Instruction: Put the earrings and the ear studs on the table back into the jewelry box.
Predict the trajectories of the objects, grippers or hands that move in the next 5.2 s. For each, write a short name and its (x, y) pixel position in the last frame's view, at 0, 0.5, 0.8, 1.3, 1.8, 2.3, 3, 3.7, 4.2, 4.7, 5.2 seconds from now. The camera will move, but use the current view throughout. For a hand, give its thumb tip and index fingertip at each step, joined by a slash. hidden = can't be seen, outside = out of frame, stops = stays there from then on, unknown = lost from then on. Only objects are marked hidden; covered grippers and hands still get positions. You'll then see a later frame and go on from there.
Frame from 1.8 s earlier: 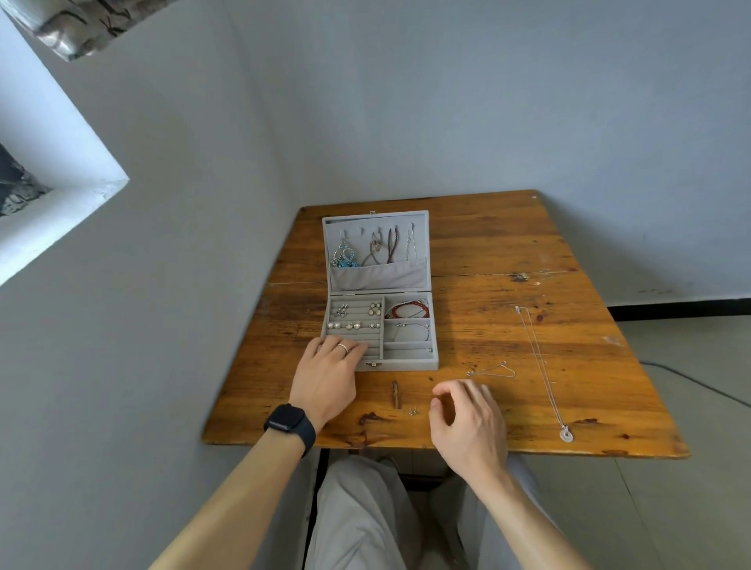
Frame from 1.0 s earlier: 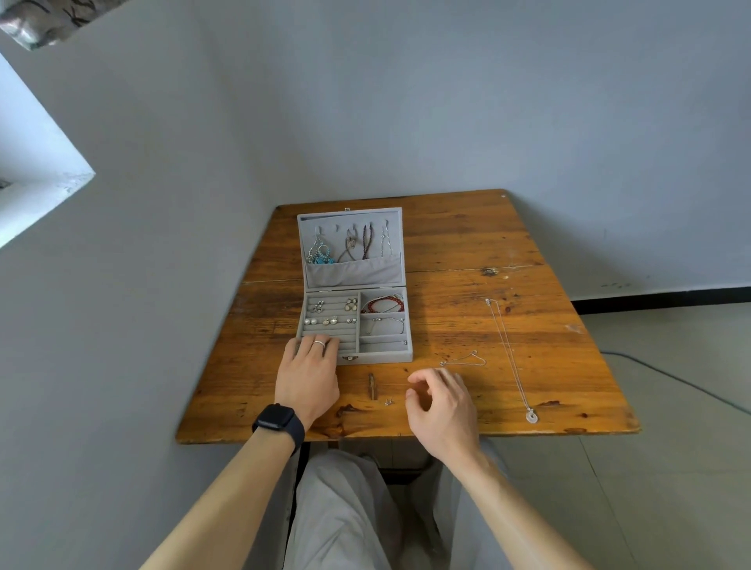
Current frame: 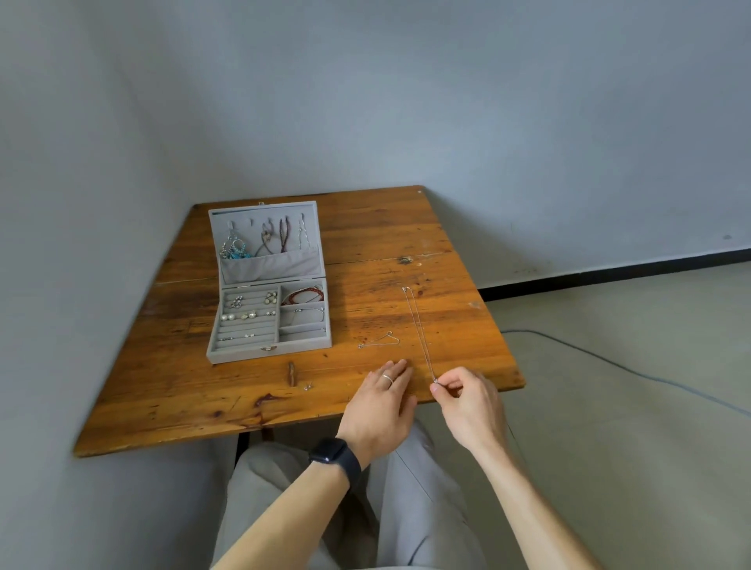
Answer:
silver pendant necklace: (420, 335) (446, 373) (464, 404) (448, 390) (418, 385) (419, 355) (419, 335) (435, 275) (436, 276) (421, 267) (415, 300)
left hand: (413, 392)/(411, 364) (459, 402)/(459, 413) (461, 377)/(463, 383) (420, 338)/(422, 350) (369, 333)/(371, 337) (375, 326)/(381, 336) (396, 324)/(392, 331) (398, 251)/(405, 257) (396, 248)/(397, 251) (376, 213)/(374, 217) (354, 273)/(361, 279)
right hand: (434, 383)/(438, 385) (469, 434)/(476, 436) (485, 458)/(493, 455) (501, 462)/(510, 465) (483, 454)/(489, 452) (496, 377)/(499, 373) (483, 348)/(484, 344) (485, 308)/(480, 300) (485, 316)/(477, 306) (474, 328)/(467, 317) (489, 320)/(484, 310)

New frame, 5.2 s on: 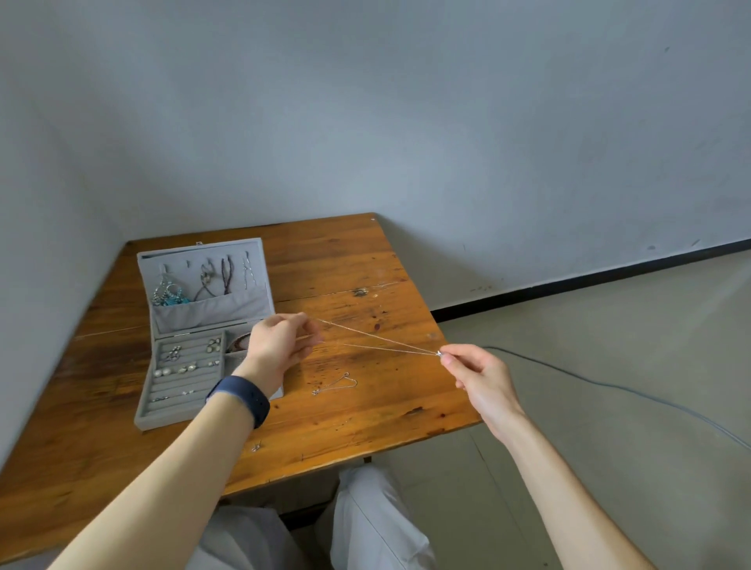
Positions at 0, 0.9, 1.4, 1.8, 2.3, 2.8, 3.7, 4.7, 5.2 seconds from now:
silver pendant necklace: (370, 341) (357, 272) stops
short silver chain bracelet: (336, 385) (336, 385) (336, 385) (336, 385) (336, 385) (338, 385) (342, 385) (387, 366) (385, 325)
left hand: (303, 316)/(311, 322) (309, 269)/(310, 272) (301, 271)/(298, 272) (294, 271)/(295, 275) (333, 296)/(327, 270) (315, 393)/(315, 355) (343, 442)/(335, 403) (379, 374)/(378, 379) (363, 315)/(360, 322)
right hand: (445, 357)/(440, 347) (410, 267)/(408, 263) (396, 263)/(395, 261) (399, 263)/(397, 261) (397, 290)/(390, 283) (371, 391)/(364, 379) (359, 378)/(364, 376) (401, 362)/(397, 355) (400, 327)/(398, 328)

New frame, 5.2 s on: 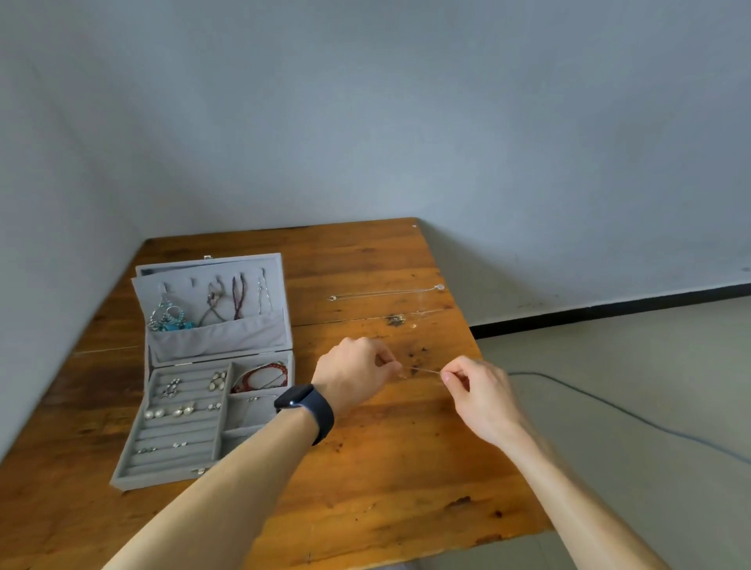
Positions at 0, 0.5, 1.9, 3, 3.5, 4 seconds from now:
short silver chain bracelet: (425, 370) (426, 305) stops
small silver ear stud: hidden hidden hidden (248, 533) (320, 512) (318, 515)
left hand: (399, 358)/(394, 365) (404, 295)/(396, 301) (285, 458)/(291, 422) outside/(229, 546) outside/(231, 544) (241, 531)/(245, 506)
right hand: (445, 375)/(441, 376) (443, 296)/(445, 301) (355, 475)/(346, 450) (257, 532)/(259, 520) (331, 512)/(322, 506) (328, 514)/(321, 509)

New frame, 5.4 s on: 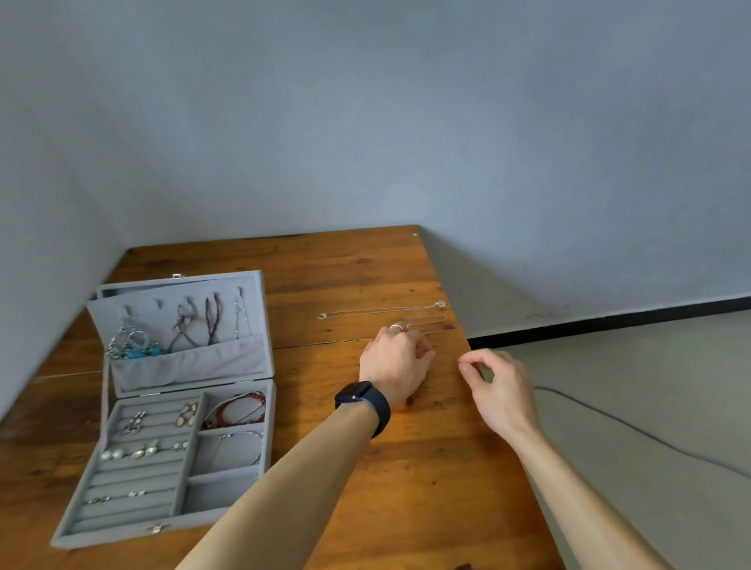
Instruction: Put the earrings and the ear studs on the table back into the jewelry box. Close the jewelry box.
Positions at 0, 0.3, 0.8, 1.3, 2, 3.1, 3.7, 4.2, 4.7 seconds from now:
small silver ear stud: (460, 361) (453, 334) stops
small silver ear stud: (432, 350) (442, 335) stops
gray jewelry box: (184, 404) (184, 404) (184, 404) (184, 404) (184, 404) (184, 404) (184, 410) (165, 456) (167, 465)
left hand: (432, 345)/(425, 346) (441, 331)/(437, 331) (444, 328)/(438, 326) (442, 327)/(437, 328) (419, 382)/(417, 363) (104, 352)/(76, 319) (94, 337)/(79, 289) (26, 456)/(35, 428) (34, 544)/(79, 488)
right hand: (462, 365)/(458, 364) (457, 338)/(451, 336) (455, 334)/(451, 329) (457, 334)/(453, 329) (450, 376)/(448, 356) (249, 434)/(269, 384) (259, 435)/(272, 390) (256, 421)/(282, 392) (233, 486)/(274, 438)

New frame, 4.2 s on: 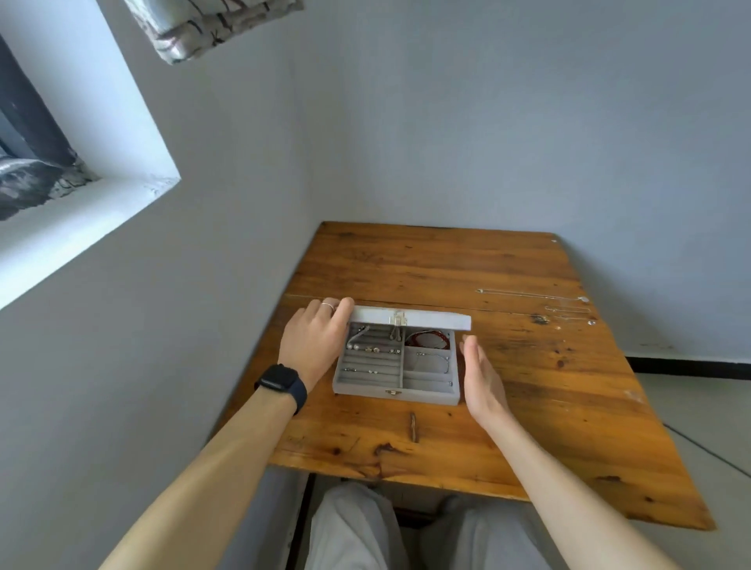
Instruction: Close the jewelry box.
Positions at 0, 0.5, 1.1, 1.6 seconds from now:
left hand: (333, 327)/(340, 312) (326, 381)/(349, 356) (355, 399)/(361, 343) (365, 374)/(358, 343)
right hand: (473, 336)/(465, 333) (453, 375)/(462, 361) (449, 382)/(462, 362) (404, 377)/(455, 355)

